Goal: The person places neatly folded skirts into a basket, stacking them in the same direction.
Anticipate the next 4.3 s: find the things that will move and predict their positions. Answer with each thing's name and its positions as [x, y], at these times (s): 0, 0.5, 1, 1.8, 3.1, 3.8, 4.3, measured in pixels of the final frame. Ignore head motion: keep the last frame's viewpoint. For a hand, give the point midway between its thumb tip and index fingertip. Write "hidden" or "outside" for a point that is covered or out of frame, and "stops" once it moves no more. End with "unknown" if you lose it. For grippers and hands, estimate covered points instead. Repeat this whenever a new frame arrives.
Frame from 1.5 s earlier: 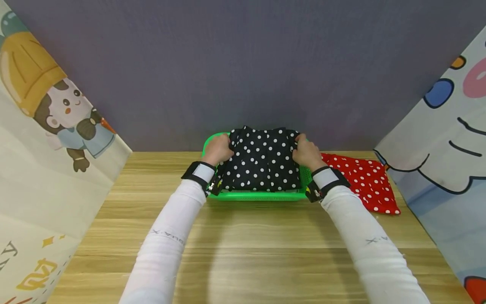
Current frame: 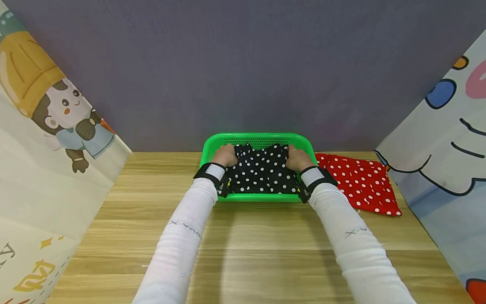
left hand: [235, 157] [235, 161] [235, 162] [232, 160] [223, 193] [224, 215] [233, 222]
right hand: [292, 154] [291, 159] [290, 161] [293, 159] [327, 183] [335, 184] [339, 185]

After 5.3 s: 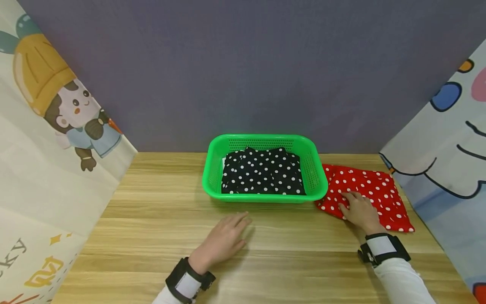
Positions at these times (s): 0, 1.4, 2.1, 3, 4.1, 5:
red polka-dot skirt: [362, 196] [371, 230] [364, 237] [328, 241] [291, 248] [271, 248]
left hand: [250, 232] [257, 234] [265, 239] [285, 254] [263, 263] [241, 258]
right hand: [345, 202] [358, 244] [354, 254] [318, 262] [309, 255] [309, 250]

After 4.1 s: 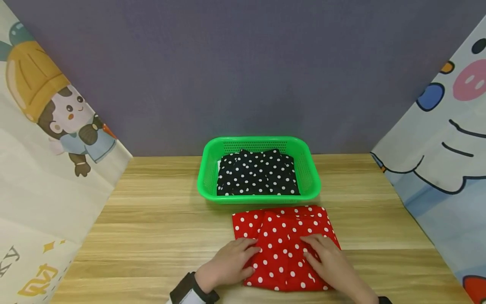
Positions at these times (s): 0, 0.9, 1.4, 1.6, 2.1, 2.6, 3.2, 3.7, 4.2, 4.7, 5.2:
red polka-dot skirt: [286, 247] [267, 247] [261, 247] [261, 247] [261, 247] [261, 246] [262, 247] [262, 248] [266, 249] [267, 244] [267, 225]
left hand: [259, 263] [238, 259] [231, 254] [229, 245] [219, 231] [223, 237] [225, 239] [227, 242] [227, 245] [228, 243] [230, 223]
right hand: [305, 253] [304, 249] [297, 247] [299, 244] [302, 232] [302, 236] [300, 235] [300, 235] [306, 238] [310, 235] [308, 217]

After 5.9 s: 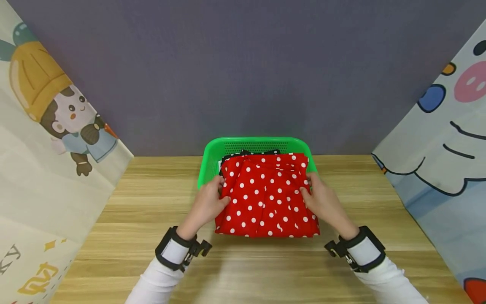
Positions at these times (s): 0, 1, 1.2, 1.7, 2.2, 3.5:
red polka-dot skirt: [267, 195] [264, 166] [265, 162] [263, 160] [262, 164] [261, 171]
left hand: [229, 192] [230, 159] [231, 156] [232, 155] [233, 159] [232, 165]
right hand: [306, 185] [302, 152] [301, 148] [296, 146] [294, 149] [292, 158]

